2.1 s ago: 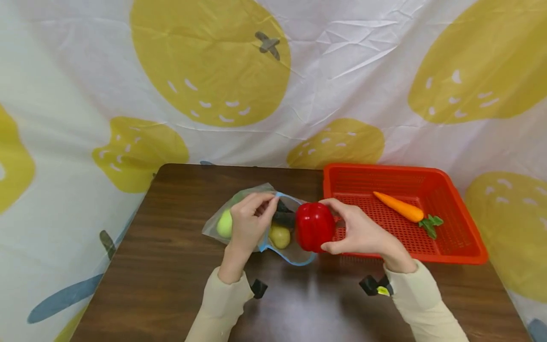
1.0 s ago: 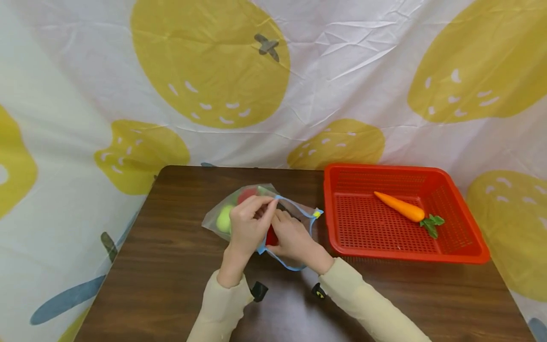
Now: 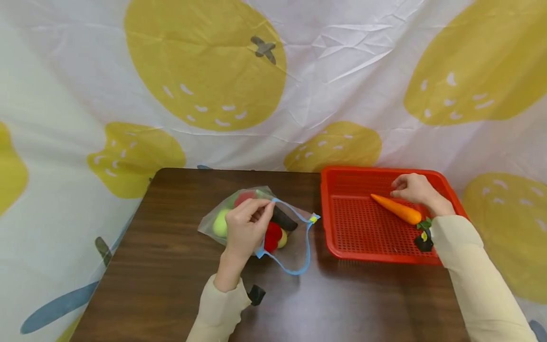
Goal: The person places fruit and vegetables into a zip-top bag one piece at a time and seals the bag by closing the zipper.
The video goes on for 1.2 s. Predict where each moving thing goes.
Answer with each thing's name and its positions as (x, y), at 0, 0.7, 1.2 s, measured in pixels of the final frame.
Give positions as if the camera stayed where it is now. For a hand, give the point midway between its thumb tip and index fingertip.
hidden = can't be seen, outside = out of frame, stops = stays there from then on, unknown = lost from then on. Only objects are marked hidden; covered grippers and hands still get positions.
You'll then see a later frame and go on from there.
right hand: (378, 190) (393, 211) unknown

